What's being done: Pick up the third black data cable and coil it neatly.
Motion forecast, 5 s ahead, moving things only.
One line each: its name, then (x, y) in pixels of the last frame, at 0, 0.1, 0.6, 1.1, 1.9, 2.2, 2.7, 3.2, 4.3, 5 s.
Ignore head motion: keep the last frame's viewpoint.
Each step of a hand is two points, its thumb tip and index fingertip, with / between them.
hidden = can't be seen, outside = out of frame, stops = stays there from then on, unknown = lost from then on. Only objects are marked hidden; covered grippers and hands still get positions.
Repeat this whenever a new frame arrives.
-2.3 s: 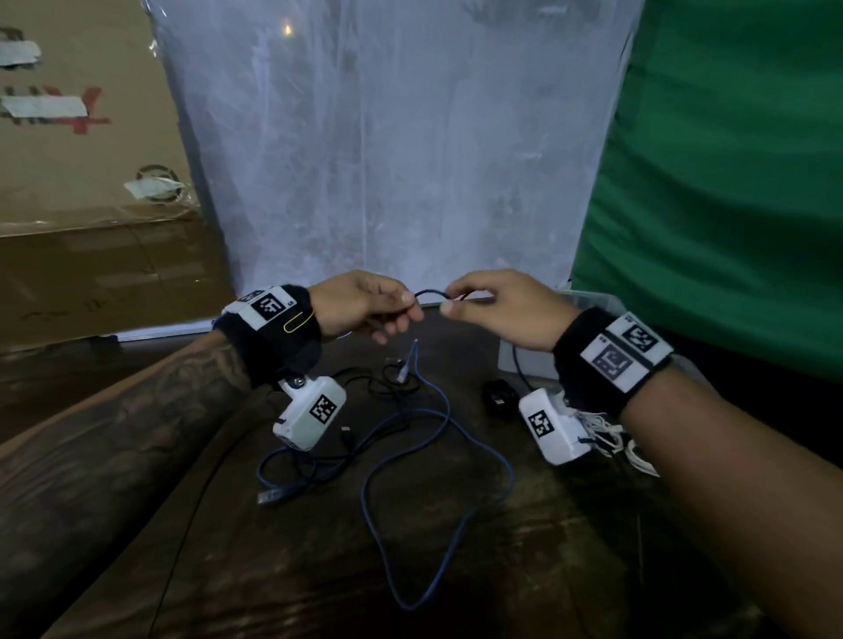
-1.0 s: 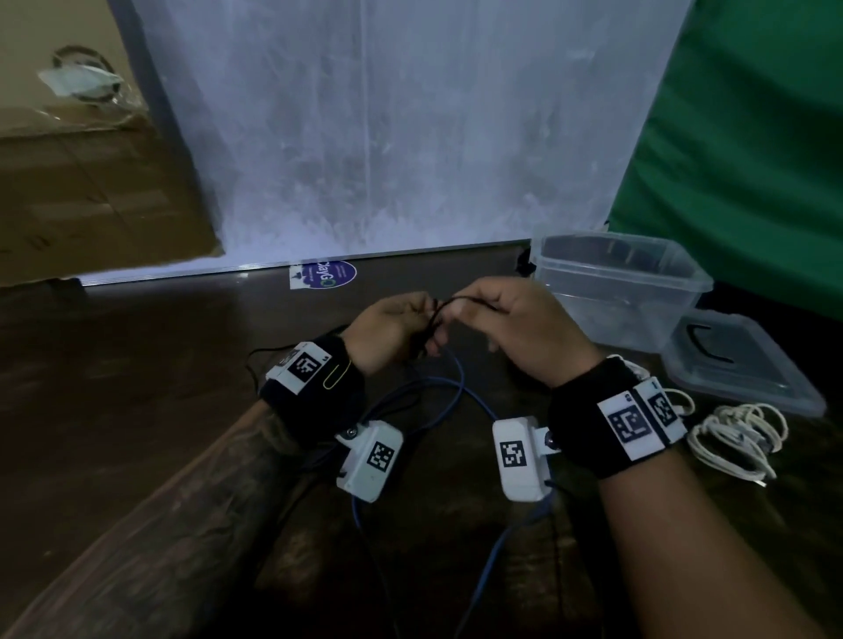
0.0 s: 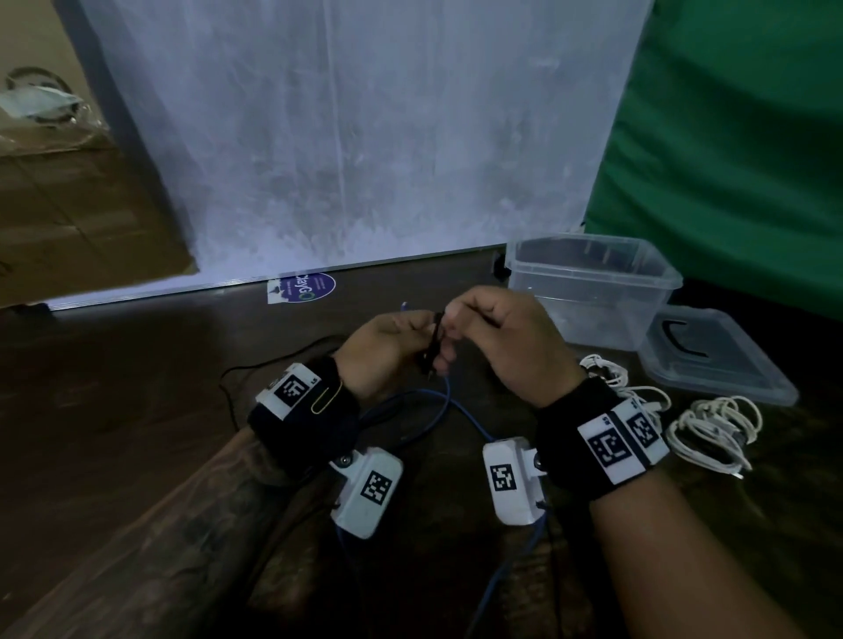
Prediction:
black data cable: (435, 337) (440, 336) (404, 301) (440, 336) (423, 315) (423, 314) (430, 314) (434, 323) (460, 334) (435, 325)
left hand: (440, 331)/(454, 343) (440, 324)/(465, 337) (389, 273)/(403, 262) (448, 310)/(459, 340) (409, 287)/(421, 306) (402, 284)/(397, 307) (398, 286)/(392, 306) (410, 302)/(413, 321) (463, 336)/(452, 348) (420, 315)/(426, 329)
right hand: (452, 306)/(449, 330) (463, 296)/(462, 321) (426, 338)/(424, 362) (471, 294)/(467, 319) (439, 329)/(422, 323) (442, 329)/(424, 324) (466, 323)/(461, 315) (451, 309)/(439, 303) (499, 281)/(493, 277) (486, 313)/(480, 301)

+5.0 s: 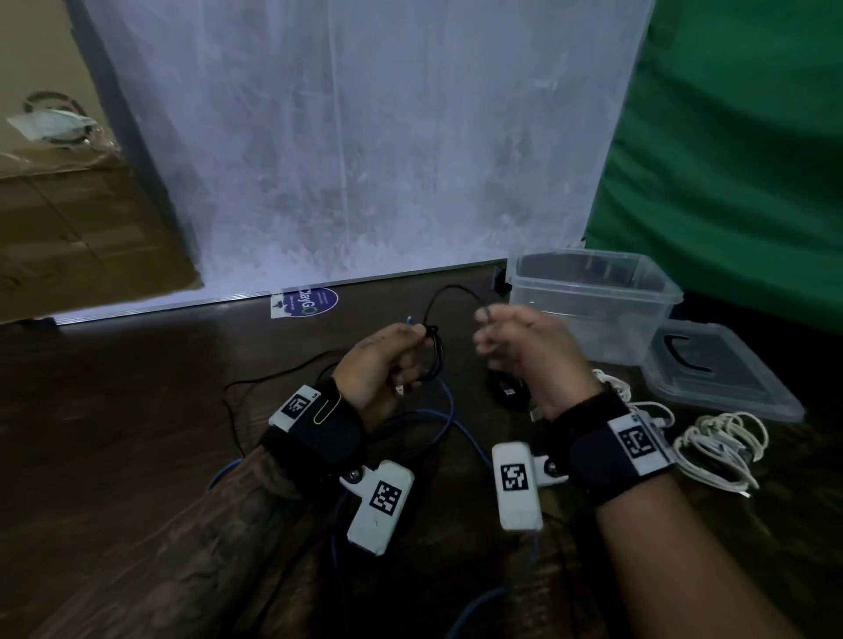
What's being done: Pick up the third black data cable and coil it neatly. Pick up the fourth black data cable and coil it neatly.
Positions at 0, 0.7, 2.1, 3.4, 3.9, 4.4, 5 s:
black data cable: (436, 340) (445, 339) (447, 338) (481, 321) (570, 393) (562, 386) (551, 377)
black data cable: (290, 370) (290, 370) (290, 370) (290, 370) (311, 404) (355, 371) (449, 223)
left hand: (421, 330)/(427, 344) (435, 337)/(436, 354) (429, 328)/(434, 340) (467, 305)/(468, 316) (330, 358)/(327, 361) (353, 318)/(361, 328) (361, 271)/(357, 299)
right hand: (487, 329)/(481, 316) (428, 341)/(440, 319) (497, 318)/(492, 304) (506, 326)/(514, 315) (553, 376)/(571, 380) (455, 309)/(458, 276) (545, 199)/(534, 223)

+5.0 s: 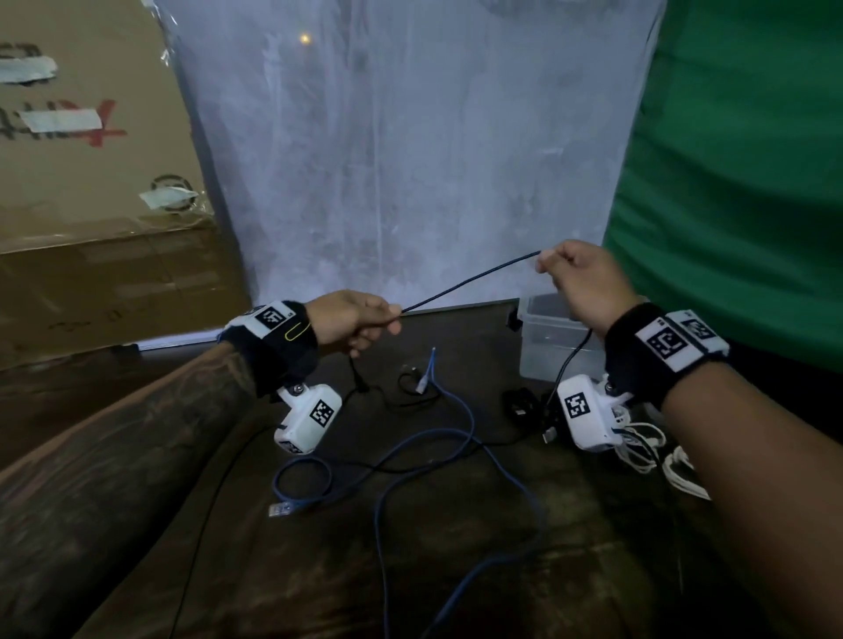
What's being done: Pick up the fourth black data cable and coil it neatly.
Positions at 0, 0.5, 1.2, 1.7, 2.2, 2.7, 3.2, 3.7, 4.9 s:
black data cable: (468, 281) (461, 327) (453, 329) (430, 365) (468, 367) (442, 364) (466, 377) (419, 331) (438, 351)
left hand: (399, 308)/(396, 330) (398, 285)/(393, 305) (449, 341)/(463, 347) (436, 352)/(448, 352) (472, 360)/(489, 365) (438, 346)/(452, 348) (472, 369)/(483, 392) (403, 307)/(417, 303) (443, 339)/(455, 340)
right hand: (543, 255)/(535, 273) (484, 325)/(489, 299) (475, 320)/(465, 331) (434, 393)/(434, 412) (487, 355)/(479, 361) (449, 395)/(448, 409) (479, 366)/(484, 367) (456, 397)/(435, 390) (452, 394)/(457, 408)

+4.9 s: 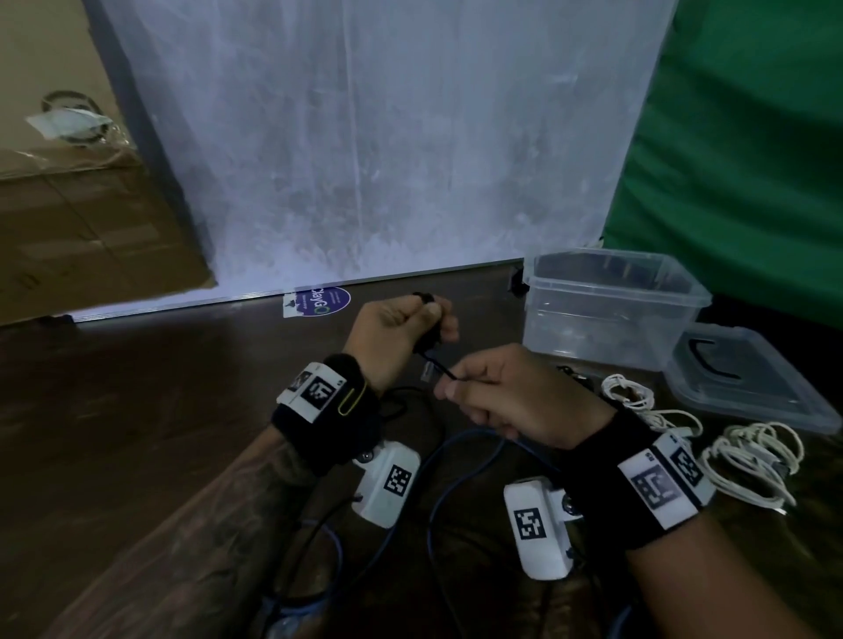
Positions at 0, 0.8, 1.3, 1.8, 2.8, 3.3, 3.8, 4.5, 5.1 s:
black data cable: (427, 329) (454, 328) (418, 319) (452, 341) (458, 337) (399, 309) (448, 334) (447, 334) (461, 337)
left hand: (433, 310)/(448, 312) (444, 293)/(459, 294) (422, 292)/(437, 294) (442, 304)/(445, 319) (450, 294)/(446, 327) (391, 279)/(411, 283) (440, 293)/(431, 330) (434, 287)/(415, 325) (441, 288)/(439, 323)
right hand: (445, 382)/(451, 399) (481, 335)/(450, 314) (445, 367)/(434, 379) (484, 343)/(464, 327) (486, 324)/(470, 327) (444, 401)/(421, 399) (480, 332)/(464, 340) (463, 335)/(436, 323) (481, 326)/(468, 348)

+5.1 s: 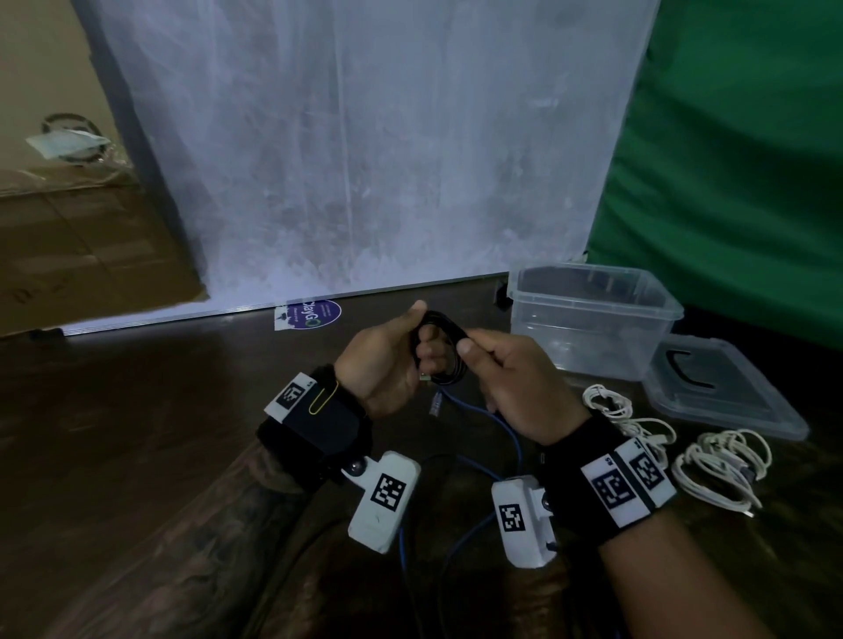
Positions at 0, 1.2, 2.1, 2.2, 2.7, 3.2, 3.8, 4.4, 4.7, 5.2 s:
black data cable: (445, 349) (447, 358) (457, 362) (454, 366) (477, 406) (472, 406) (463, 361) (470, 364) (467, 370) (467, 381)
left hand: (426, 303)/(424, 336) (431, 311)/(411, 347) (474, 359)/(433, 365) (469, 351)/(439, 368) (492, 367)/(468, 397) (478, 383)/(474, 391) (448, 338)/(461, 340) (456, 344)/(470, 348) (477, 355)/(475, 355) (464, 339)/(462, 360)
right hand: (464, 339)/(452, 360) (500, 320)/(487, 312) (473, 321)/(468, 330) (489, 309)/(469, 324) (559, 283)/(559, 288) (583, 275)/(585, 276) (477, 351)/(470, 345) (470, 328)/(464, 345) (487, 324)/(489, 327) (534, 303)/(525, 309)

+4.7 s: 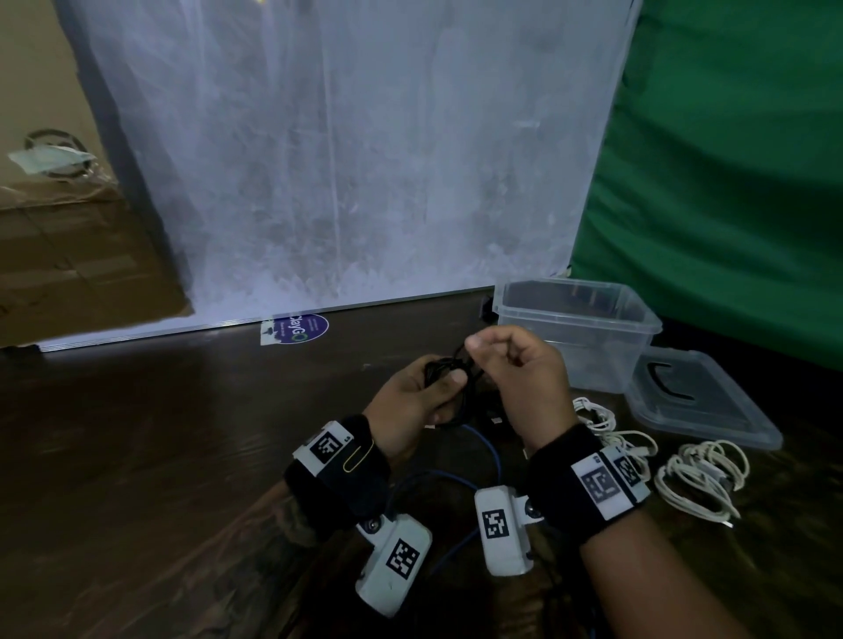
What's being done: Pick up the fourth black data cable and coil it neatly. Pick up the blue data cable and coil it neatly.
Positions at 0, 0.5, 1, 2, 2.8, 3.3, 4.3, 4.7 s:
black data cable: (453, 386) (453, 397) (444, 372) (431, 349) (444, 389) (441, 400) stops
blue data cable: (464, 484) (464, 484) (464, 484) (464, 484) (430, 502) (402, 502) (437, 501) (359, 385)
left hand: (462, 371)/(461, 371) (450, 355)/(448, 376) (422, 351)/(427, 362) (416, 324)/(419, 337) (407, 355)/(412, 365) (392, 328)/(400, 343) (416, 350)/(437, 363) (387, 317)/(399, 309)
right hand: (473, 340)/(474, 343) (518, 319)/(509, 325) (489, 352)/(482, 342) (454, 355)/(462, 351) (460, 377)/(465, 380) (411, 338)/(403, 344) (432, 335)/(437, 347) (406, 400)/(391, 410)

